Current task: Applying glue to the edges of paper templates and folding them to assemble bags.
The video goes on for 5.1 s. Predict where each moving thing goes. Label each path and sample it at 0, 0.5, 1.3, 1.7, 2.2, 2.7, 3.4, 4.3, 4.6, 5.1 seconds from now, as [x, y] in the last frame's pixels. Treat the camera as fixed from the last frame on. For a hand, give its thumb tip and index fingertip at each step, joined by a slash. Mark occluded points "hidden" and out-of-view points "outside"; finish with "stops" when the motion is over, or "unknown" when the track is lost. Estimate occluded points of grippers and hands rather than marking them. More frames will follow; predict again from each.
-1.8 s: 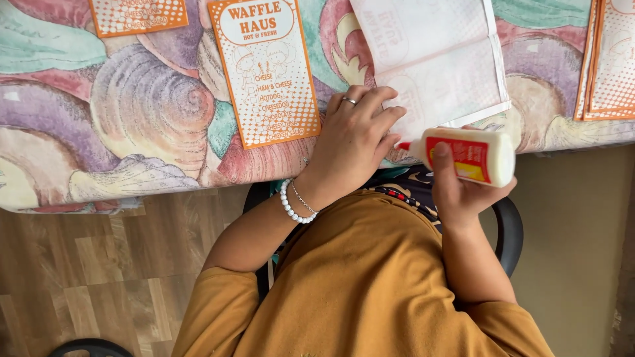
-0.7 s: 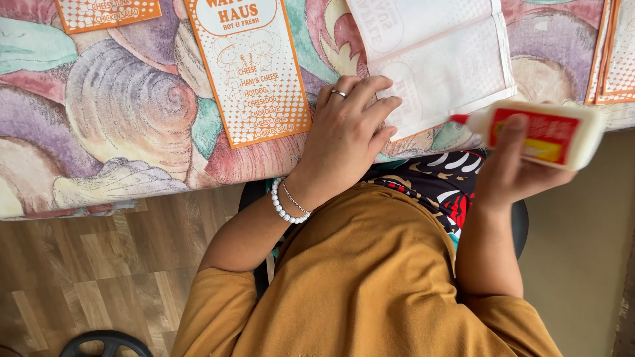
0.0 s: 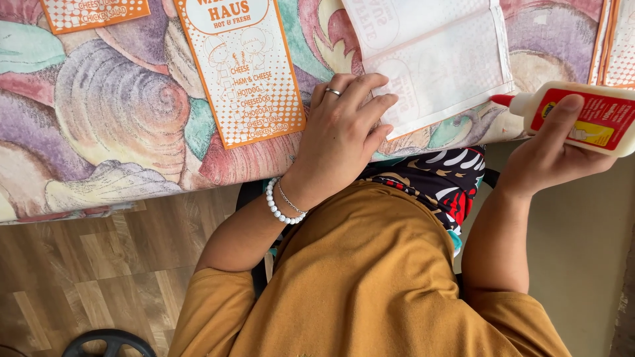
white glue bottle with red tip: [577, 118] [591, 113] [525, 155] [463, 156] [481, 153] [513, 144] outside [597, 118] stops
orange and white Waffle Haus paper bag template: [429, 40] [432, 38] [433, 40] [431, 41] [433, 41] [438, 40] [426, 25] [453, 115] [444, 116] [436, 151]
left hand: [387, 126]/[394, 99] [388, 126]/[393, 101] [388, 127]/[393, 101] [389, 125]/[393, 98] [388, 128]/[394, 100] [391, 129]/[397, 100] [377, 28]/outside [385, 162]/[413, 114] [411, 218]/[419, 133] [422, 211]/[409, 182]
right hand: [575, 101]/[607, 106] [594, 99]/[624, 109] [511, 145]/[559, 146] [448, 147]/[497, 141] [468, 140]/[512, 134] [502, 128]/[535, 125] outside [633, 139]/outside [542, 165]/[566, 146] [452, 159]/[541, 122]

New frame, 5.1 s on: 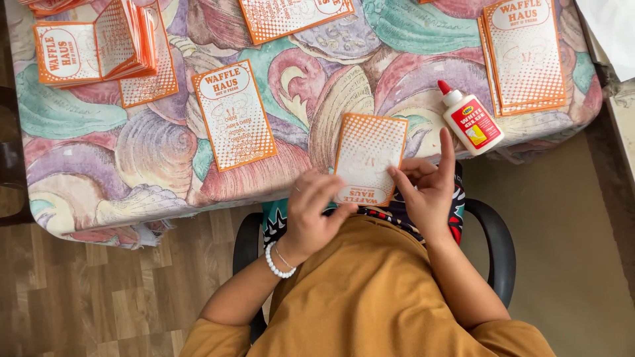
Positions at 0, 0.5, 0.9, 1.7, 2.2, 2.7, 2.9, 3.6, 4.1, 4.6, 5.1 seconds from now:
orange and white Waffle Haus paper bag template: [369, 160] [385, 183] [387, 184] [384, 176] [374, 191] [371, 183] [375, 177] [371, 182] [393, 149] [397, 154] [398, 156]
left hand: [359, 203]/[346, 181] [373, 171]/[368, 152] [366, 167]/[365, 155] [363, 160]/[370, 159] [360, 170]/[361, 168] [337, 162]/[336, 164] [375, 173]/[369, 156] [379, 199]/[371, 154] [333, 143]/[332, 156] [332, 138]/[332, 135] [335, 141]/[334, 136]
right hand: [394, 171]/[449, 133] [412, 184]/[478, 125] [422, 166]/[482, 118] [391, 169]/[407, 140] [408, 156]/[416, 159] [411, 165]/[417, 164] [397, 164]/[403, 165] [397, 173]/[400, 169] [436, 152]/[476, 96] [457, 131]/[508, 91] [463, 131]/[508, 94]

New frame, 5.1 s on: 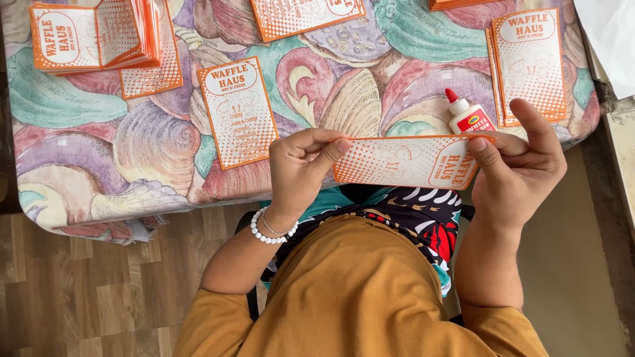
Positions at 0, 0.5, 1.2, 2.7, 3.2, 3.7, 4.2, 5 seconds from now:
white glue bottle with red tip: [470, 120] [470, 120] [470, 120] [470, 120] [470, 120] [470, 120] [470, 120] [535, 164]
orange and white Waffle Haus paper bag template: [409, 161] [385, 136] [365, 132] [370, 150] [406, 159] [549, 65] [537, 61] [537, 61]
orange and white Waffle Haus paper bag template: [238, 112] [238, 112] [238, 112] [238, 112] [238, 112] [240, 112] [247, 114] [400, 107]
left hand: [347, 143]/[346, 139] [313, 122]/[303, 96] [351, 163]/[342, 120] [348, 157]/[344, 138] [386, 162]/[376, 119] [275, 153]/[256, 126] [273, 152]/[272, 149] [427, 134]/[429, 135]
right hand: [473, 139]/[519, 104] [426, 102]/[446, 80] [361, 132]/[355, 102] [417, 181]/[461, 137] [415, 182]/[487, 127] [583, 67]/outside [490, 146]/[525, 99] [486, 178]/[507, 133]

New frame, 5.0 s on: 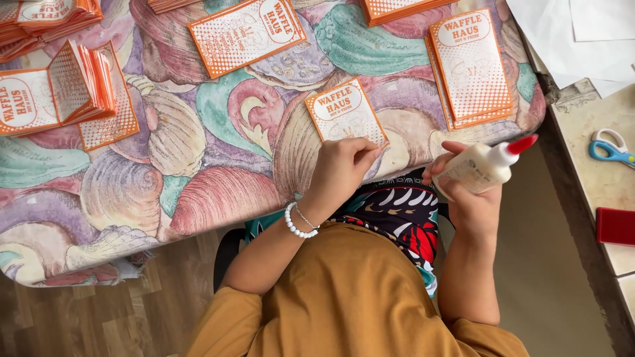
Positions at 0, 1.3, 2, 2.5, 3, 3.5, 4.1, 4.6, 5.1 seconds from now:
white glue bottle with red tip: [478, 168] [440, 137] [438, 155] [436, 168] [404, 158] [416, 157] [421, 158] [430, 155] [437, 150]
orange and white Waffle Haus paper bag template: [349, 125] [348, 118] [351, 113] [349, 112] stops
left hand: [374, 150]/[377, 150] [321, 167]/[329, 166] [325, 170]/[324, 149] stops
right hand: [438, 185]/[451, 139] [421, 146]/[446, 133] unknown

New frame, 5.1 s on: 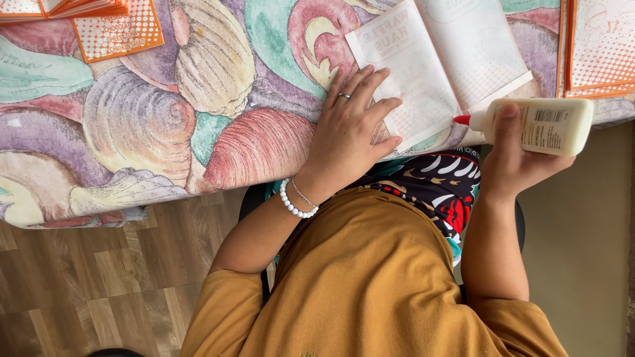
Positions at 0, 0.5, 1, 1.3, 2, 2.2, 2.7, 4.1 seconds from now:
white glue bottle with red tip: [534, 125] [557, 132] [541, 127] [540, 127] [507, 143] [470, 161] [598, 166] [489, 147]
orange and white Waffle Haus paper bag template: [439, 55] [439, 56] [439, 56] [439, 57] [439, 56] [438, 58] [420, 50] [408, 50]
left hand: [399, 136]/[398, 103] [397, 136]/[398, 102] [397, 136]/[398, 103] [397, 137]/[397, 102] [398, 136]/[398, 103] [398, 137]/[397, 103] [389, 133]/[391, 110] [369, 131]/[373, 108]
right hand: [512, 110]/[563, 115] [538, 118]/[583, 134] [522, 113]/[568, 123] [521, 115]/[568, 129] [487, 125]/[522, 128] [446, 145]/[470, 143] [613, 154]/[627, 169] [464, 134]/[487, 128]

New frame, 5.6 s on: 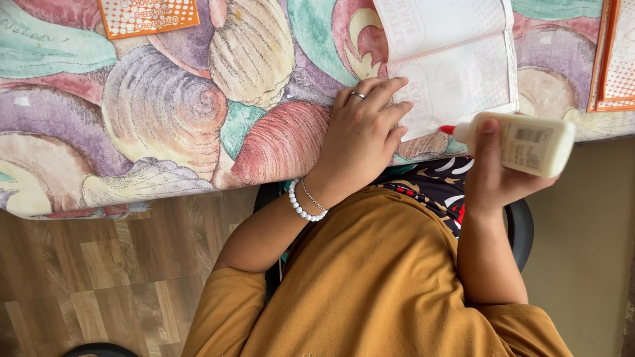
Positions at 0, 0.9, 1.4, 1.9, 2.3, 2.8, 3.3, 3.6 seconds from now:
white glue bottle with red tip: [516, 142] [558, 139] [555, 141] [573, 139] [569, 139] [573, 144] [484, 160] [464, 160]
right hand: [492, 119]/[525, 124] [536, 114]/[573, 125] [533, 123]/[598, 147] [553, 114]/[588, 124] [549, 117]/[593, 128] [556, 124]/[599, 139] [462, 144]/[504, 140] [439, 147]/[477, 140]

